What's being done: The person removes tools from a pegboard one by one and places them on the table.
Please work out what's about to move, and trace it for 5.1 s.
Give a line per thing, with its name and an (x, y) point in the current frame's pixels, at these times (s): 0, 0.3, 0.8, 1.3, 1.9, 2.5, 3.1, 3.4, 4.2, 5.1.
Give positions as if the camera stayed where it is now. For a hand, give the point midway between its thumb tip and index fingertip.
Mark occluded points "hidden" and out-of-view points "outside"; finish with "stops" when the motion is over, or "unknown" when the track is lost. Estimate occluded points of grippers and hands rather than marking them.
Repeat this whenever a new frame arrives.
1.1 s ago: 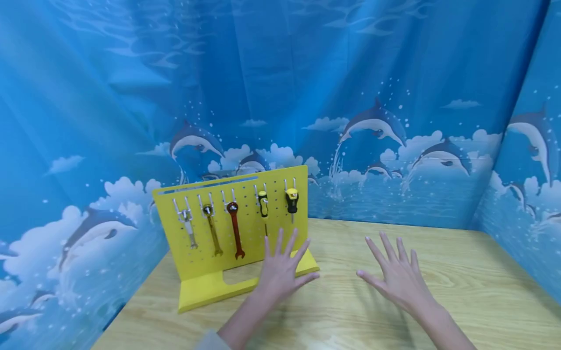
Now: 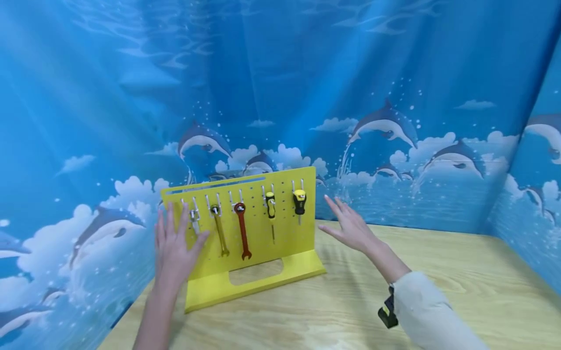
yellow pegboard stand: (249, 237) (249, 237) (249, 237) (254, 237) (264, 239) (275, 239) (285, 239) (288, 240) stops
left hand: (197, 217) (185, 223) (183, 226) (187, 225) (198, 223) (210, 222) (220, 219) (224, 217) stops
right hand: (322, 211) (314, 207) (310, 208) (316, 214) (327, 219) (338, 222) (349, 227) (353, 229) (356, 235) (357, 235)

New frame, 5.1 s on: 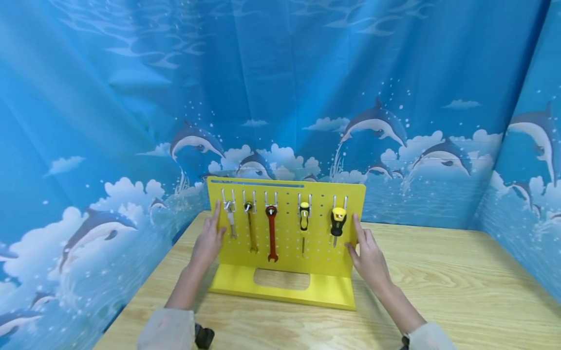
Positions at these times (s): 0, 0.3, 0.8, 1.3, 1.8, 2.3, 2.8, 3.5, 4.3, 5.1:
small silver wrench: (231, 221) (231, 221) (231, 221) (231, 219) (234, 223) (236, 228) (235, 232) (262, 234) (318, 261) (351, 272)
left hand: (221, 215) (221, 215) (218, 213) (227, 213) (227, 212) (228, 214) (227, 216) (257, 221) (315, 243) (348, 256)
right hand: (350, 233) (357, 234) (332, 232) (256, 239) (239, 237) (239, 240) (240, 244) (265, 250) (319, 272) (351, 284)

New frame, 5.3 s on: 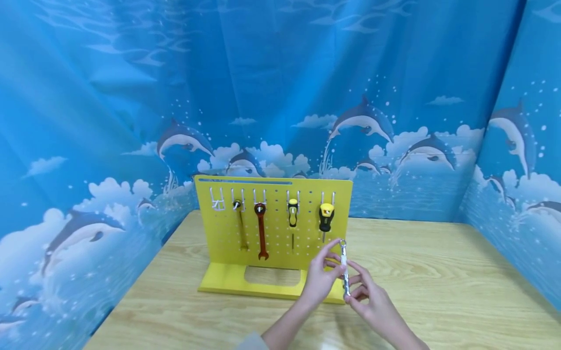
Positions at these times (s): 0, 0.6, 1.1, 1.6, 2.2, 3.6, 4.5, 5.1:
small silver wrench: (345, 268) (356, 277) (354, 283) (355, 287) (354, 292) (354, 296) (355, 297) (349, 294)
left hand: (343, 253) (353, 263) (350, 271) (350, 277) (350, 283) (351, 289) (351, 284) (323, 270)
right hand: (345, 281) (355, 290) (354, 296) (353, 299) (353, 302) (354, 304) (359, 297) (337, 280)

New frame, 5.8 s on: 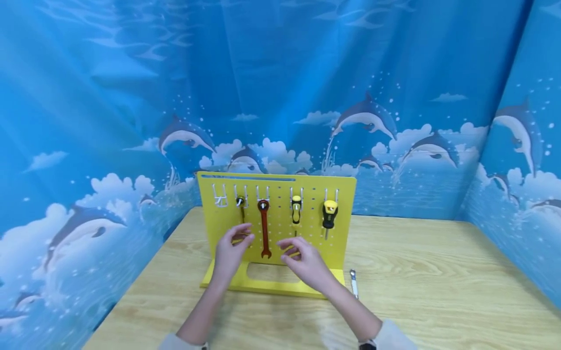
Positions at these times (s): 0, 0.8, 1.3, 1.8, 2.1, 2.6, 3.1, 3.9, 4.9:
gold wrench: (243, 218) (246, 226) (249, 230) (249, 232) (248, 234) (266, 236) (297, 245) (339, 261) (364, 272)
left hand: (251, 230) (243, 225) (242, 218) (240, 221) (240, 223) (258, 223) (291, 229) (333, 245) (359, 257)
right hand: (278, 252) (253, 246) (256, 251) (256, 254) (257, 256) (272, 260) (300, 267) (340, 281) (366, 291)

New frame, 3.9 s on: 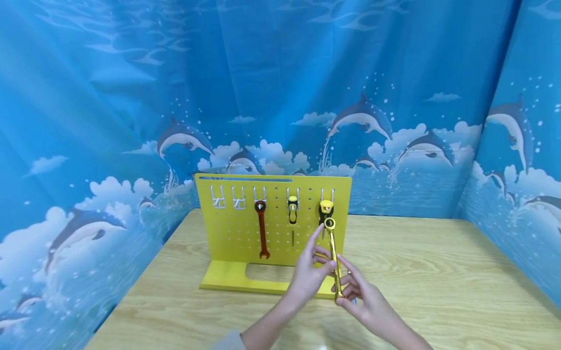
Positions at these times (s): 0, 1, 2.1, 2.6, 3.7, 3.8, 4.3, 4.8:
gold wrench: (335, 260) (361, 270) (362, 280) (364, 283) (366, 290) stops
left hand: (329, 244) (355, 255) (356, 268) (358, 270) (358, 277) stops
right hand: (336, 279) (362, 289) (364, 299) (366, 302) stops

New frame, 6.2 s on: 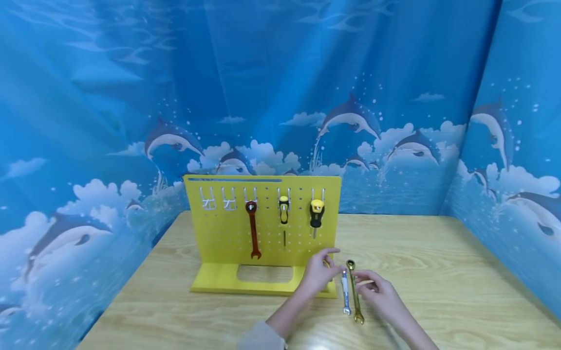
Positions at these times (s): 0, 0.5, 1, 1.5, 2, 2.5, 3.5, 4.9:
red wrench: (253, 229) (253, 229) (253, 229) (257, 235) (260, 239) (261, 242) (301, 252) (355, 262)
left hand: (341, 260) (297, 248) (252, 227) (251, 228) (250, 225) (251, 227) (292, 234) (350, 229)
right hand: (354, 280) (313, 256) (272, 256) (264, 260) (264, 265) (267, 267) (305, 281) (356, 292)

